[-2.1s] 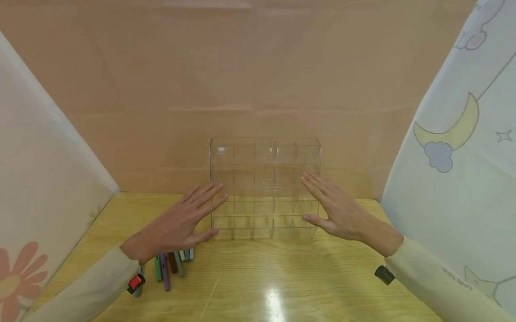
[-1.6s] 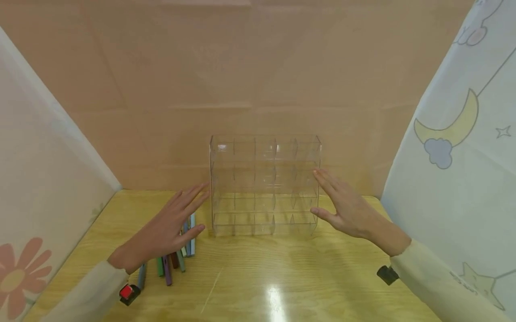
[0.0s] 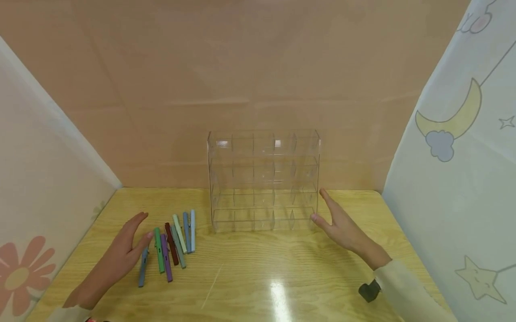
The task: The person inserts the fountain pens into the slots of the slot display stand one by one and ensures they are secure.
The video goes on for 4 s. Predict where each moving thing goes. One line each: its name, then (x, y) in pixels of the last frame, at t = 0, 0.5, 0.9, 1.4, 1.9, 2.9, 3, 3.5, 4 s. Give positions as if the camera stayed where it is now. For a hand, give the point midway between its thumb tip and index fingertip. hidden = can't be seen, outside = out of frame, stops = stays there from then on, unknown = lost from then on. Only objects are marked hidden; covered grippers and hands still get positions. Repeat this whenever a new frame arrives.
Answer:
left hand: (149, 224) (140, 233) (139, 237) (142, 242) stops
right hand: (322, 203) (321, 207) (319, 208) (315, 209) stops

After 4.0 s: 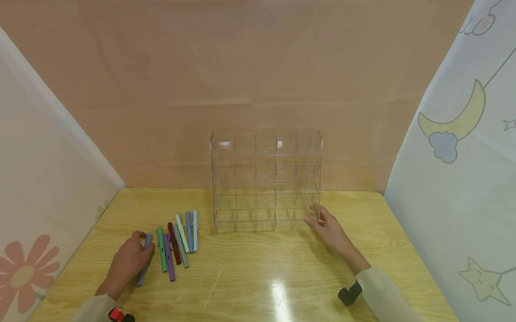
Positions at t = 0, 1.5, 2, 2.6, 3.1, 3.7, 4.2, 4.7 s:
slate blue fountain pen: (144, 259) (138, 263) (132, 267) (132, 264) (131, 256) (132, 250) (143, 240) (160, 234)
left hand: (147, 242) (139, 246) (136, 251) (134, 248) (134, 240) (135, 234) (145, 227) (161, 221)

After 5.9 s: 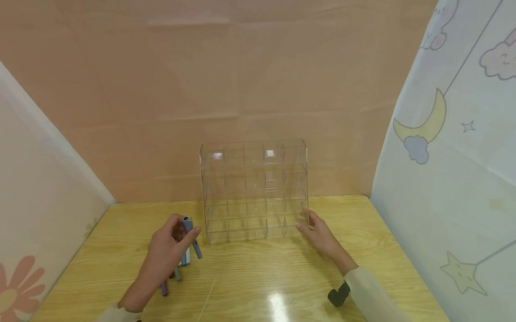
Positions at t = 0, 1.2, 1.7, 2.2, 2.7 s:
slate blue fountain pen: (193, 239) (216, 235) (223, 234) (231, 230) (236, 228)
left hand: (197, 230) (218, 233) (221, 233) (227, 231) (233, 230)

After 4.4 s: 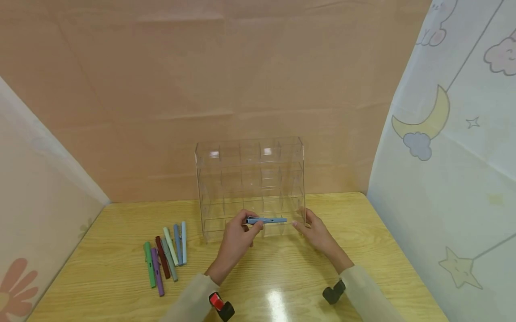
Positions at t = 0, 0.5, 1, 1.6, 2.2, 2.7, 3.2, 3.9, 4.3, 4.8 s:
slate blue fountain pen: (267, 220) (272, 220) (275, 220) (279, 221) stops
left hand: (265, 223) (273, 222) (277, 223) (281, 224) (284, 222) (285, 222) (285, 224) (282, 222) (279, 223) (277, 224)

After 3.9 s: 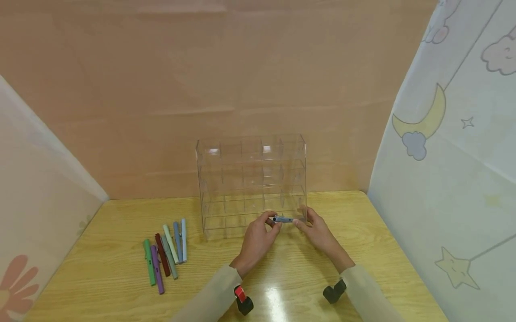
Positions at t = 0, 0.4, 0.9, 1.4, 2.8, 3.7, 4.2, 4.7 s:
left hand: (284, 221) (280, 222) (279, 223) (259, 224) (204, 227) (167, 239) (153, 245) (146, 247)

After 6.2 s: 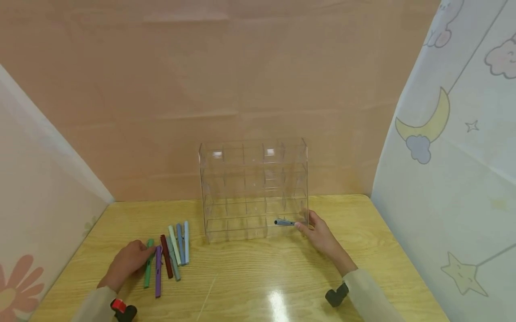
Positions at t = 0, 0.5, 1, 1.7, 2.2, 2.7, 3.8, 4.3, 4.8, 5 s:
green fountain pen: (148, 263) (148, 265) (139, 270) (132, 266) (132, 263) (129, 250) (126, 235) (129, 233) (140, 230) (144, 230)
left hand: (150, 256) (149, 258) (143, 261) (132, 253) (128, 251) (123, 249) (117, 235) (119, 233) (132, 231) (135, 230)

